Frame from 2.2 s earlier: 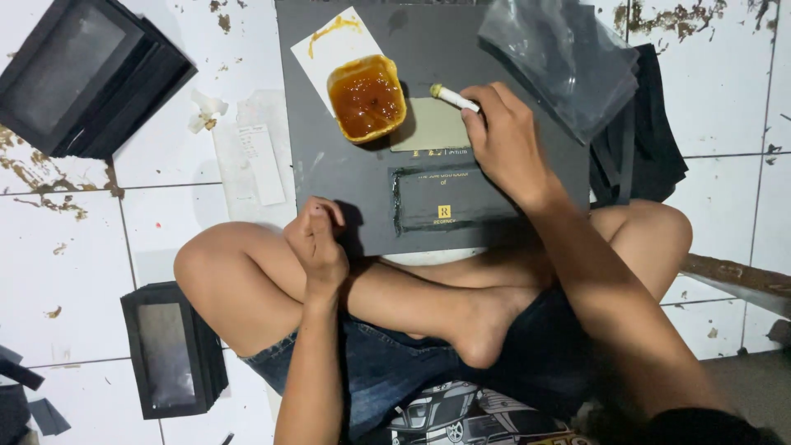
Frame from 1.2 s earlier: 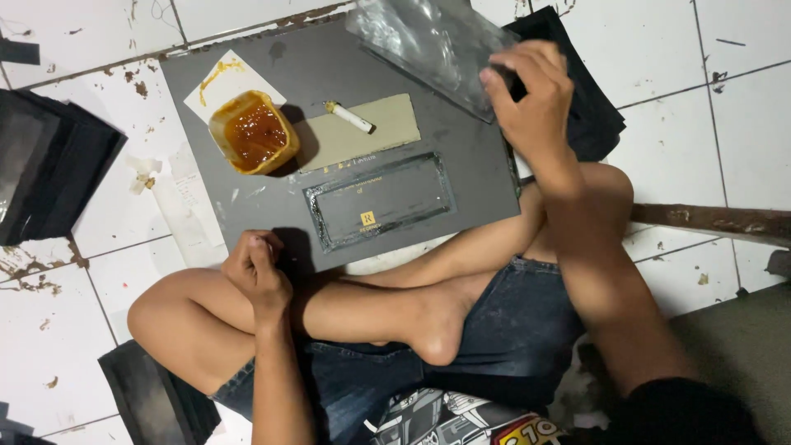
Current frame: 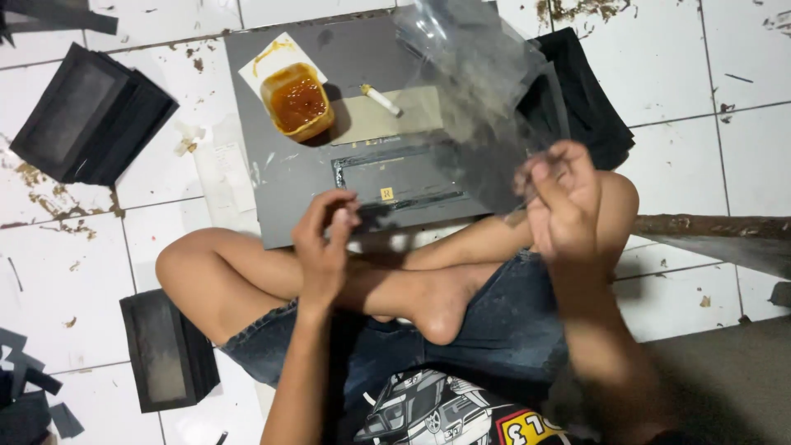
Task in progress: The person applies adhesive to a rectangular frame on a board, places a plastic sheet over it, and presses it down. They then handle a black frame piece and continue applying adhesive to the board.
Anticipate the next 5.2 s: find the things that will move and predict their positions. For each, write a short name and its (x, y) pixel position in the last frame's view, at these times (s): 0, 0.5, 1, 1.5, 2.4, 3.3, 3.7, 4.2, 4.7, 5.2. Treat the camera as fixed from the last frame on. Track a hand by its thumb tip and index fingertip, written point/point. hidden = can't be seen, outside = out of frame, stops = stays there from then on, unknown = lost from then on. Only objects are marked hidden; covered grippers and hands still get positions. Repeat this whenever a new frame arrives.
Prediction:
clear plastic sheet: (497, 130) (382, 258) (397, 280) (406, 278) (398, 284) (368, 238) (406, 257) (408, 261) (403, 264) (398, 268)
thin crinkled clear film: hidden hidden hidden hidden (384, 284) (401, 283) (390, 277) stops
left hand: (341, 206)/(352, 199) (401, 261)/(328, 193) (431, 304)/(372, 205) (433, 292)/(381, 215) (380, 275)/(392, 275) (303, 229)/(296, 211) (384, 229)/(390, 225) (394, 236)/(400, 229) (395, 239)/(401, 230) (385, 238)/(399, 241)
right hand: (538, 168)/(555, 151) (429, 338)/(422, 293) (405, 276)/(396, 221) (417, 282)/(411, 230) (438, 236)/(412, 223) (467, 254)/(478, 230) (460, 214)/(421, 212) (419, 241)/(415, 226) (413, 236)/(410, 230) (408, 246)/(402, 249)

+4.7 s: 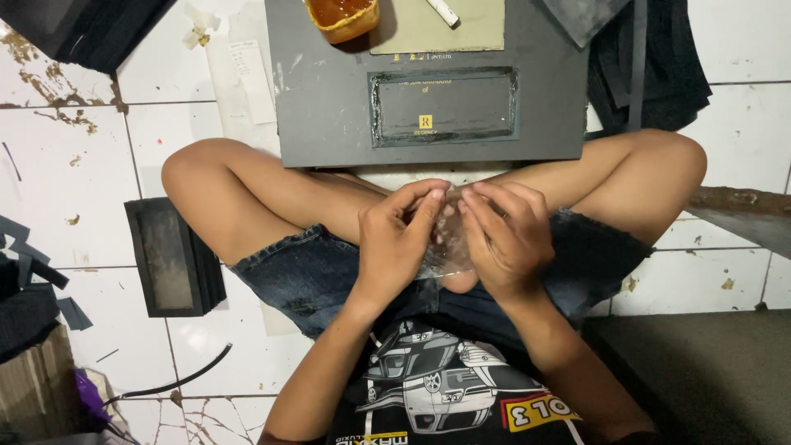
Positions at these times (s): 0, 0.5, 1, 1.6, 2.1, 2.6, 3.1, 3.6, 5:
clear plastic sheet: (446, 227) (438, 230) (251, 208) (329, 136) (439, 171) (488, 112) (483, 108) (461, 103) (444, 107)
left hand: (441, 198)/(449, 188) (426, 194)/(442, 198) (154, 166)/(171, 150) (235, 164)/(259, 142) (345, 152)/(369, 137) (402, 105)/(409, 89) (399, 96)/(406, 83) (405, 96)/(413, 82) (357, 115)/(357, 89)
right hand: (462, 196)/(462, 190) (455, 207)/(448, 210) (570, 215)/(582, 208) (439, 243)/(445, 184) (509, 170)/(513, 147) (588, 86)/(584, 68) (582, 92)/(578, 77) (532, 101)/(535, 76) (510, 111)/(514, 86)

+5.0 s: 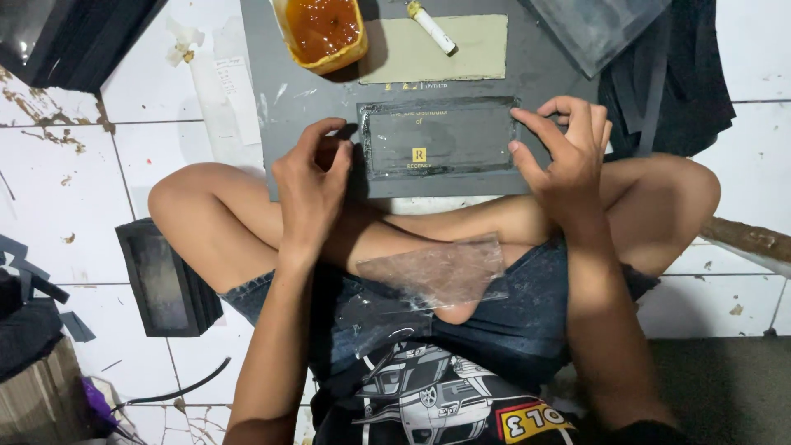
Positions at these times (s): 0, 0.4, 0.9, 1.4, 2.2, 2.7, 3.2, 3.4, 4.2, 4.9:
left hand: (347, 148)/(345, 123) (335, 113)/(337, 108) (335, 101)/(329, 99) (324, 99)/(326, 96) (347, 104)/(341, 106) (338, 100)/(344, 99) (460, 131)/(488, 100) (467, 130)/(492, 95) (399, 138)/(411, 128) (386, 162)/(382, 153)
right hand: (508, 140)/(511, 115) (525, 132)/(521, 120) (372, 152)/(343, 120) (372, 199)/(351, 163) (469, 157)/(465, 153) (525, 144)/(525, 146) (516, 138)/(513, 145) (514, 146)/(513, 156) (482, 201)/(478, 202) (507, 199)/(498, 204)

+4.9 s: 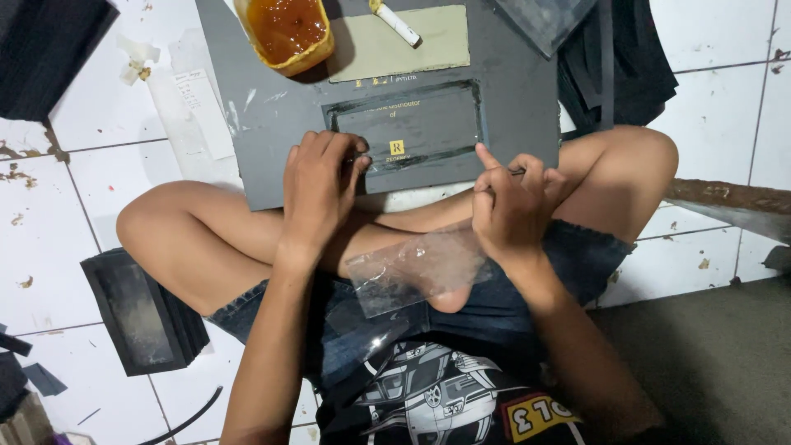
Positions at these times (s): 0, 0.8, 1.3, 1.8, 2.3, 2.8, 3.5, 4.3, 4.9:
black rectangular frame: (404, 127) (410, 124) (439, 120) (406, 124) stops
clear plastic sheet: (404, 127) (410, 124) (439, 120) (406, 124) stops
left hand: (367, 161)/(363, 153) (342, 136)/(331, 99) (360, 137)/(364, 130) (312, 195)/(324, 169) (332, 125)/(335, 100) (306, 119)/(317, 93) (318, 132)/(325, 100) (350, 150)/(345, 107) (454, 112)/(470, 80)
right hand: (489, 184)/(482, 191) (487, 121)/(496, 92) (517, 118)/(527, 95) (488, 140)/(491, 112) (376, 130)/(364, 104) (416, 117)/(415, 96) (359, 217)/(359, 214) (497, 169)/(493, 166) (485, 169)/(484, 171)

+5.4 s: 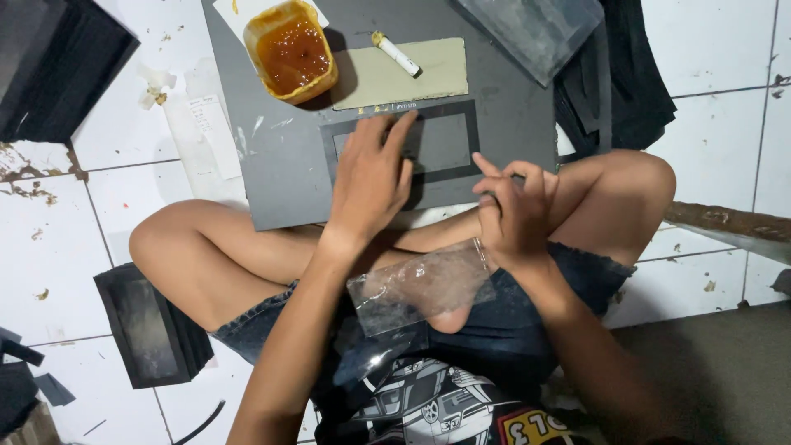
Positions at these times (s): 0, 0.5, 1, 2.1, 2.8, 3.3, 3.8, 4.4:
black rectangular frame: (402, 150) (402, 150) (402, 150) (454, 192) (111, 367) (141, 338) stops
clear plastic sheet: (402, 150) (402, 150) (402, 150) (454, 192) (111, 367) (141, 338) stops
left hand: (404, 160)/(415, 112) (390, 169)/(396, 124) (340, 152)/(324, 121) (372, 213)/(370, 194) (81, 434)/(78, 430) (127, 404)/(127, 398) (130, 406)/(129, 401) (125, 405)/(118, 400)
right hand: (481, 193)/(474, 192) (462, 146)/(451, 131) (522, 149)/(521, 150) (534, 151)/(499, 135) (113, 316)/(103, 308) (126, 285)/(120, 280) stops

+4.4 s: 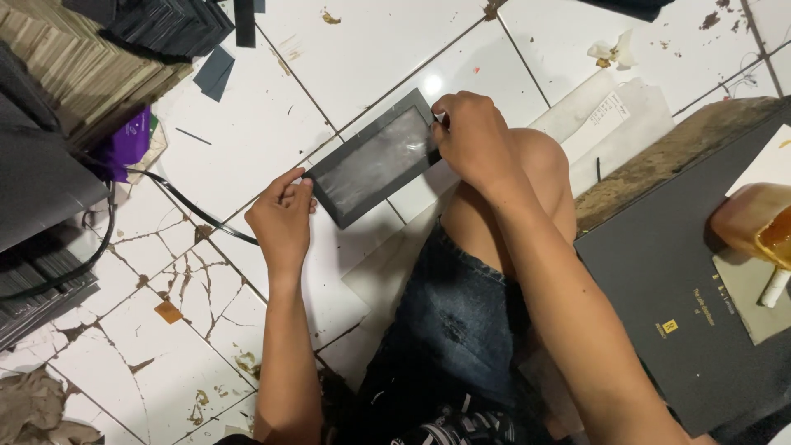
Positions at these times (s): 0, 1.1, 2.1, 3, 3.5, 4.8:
black rectangular frame: (376, 158) (430, 159) stops
clear plastic sheet: (376, 158) (418, 153) (418, 153) (418, 153) (418, 153) hidden
thin crinkled clear film: (592, 409) (592, 409) (638, 417) (679, 444) outside outside
left hand: (305, 185)/(302, 173) (585, 277)/(591, 278) (660, 403)/(644, 391) (687, 371)/(654, 373) (698, 399)/(684, 403) outside/(777, 423)
right hand: (442, 126)/(439, 112) (666, 369)/(671, 354) (662, 410)/(668, 409) (718, 444)/(725, 436) (752, 435)/(777, 432) (781, 442)/outside

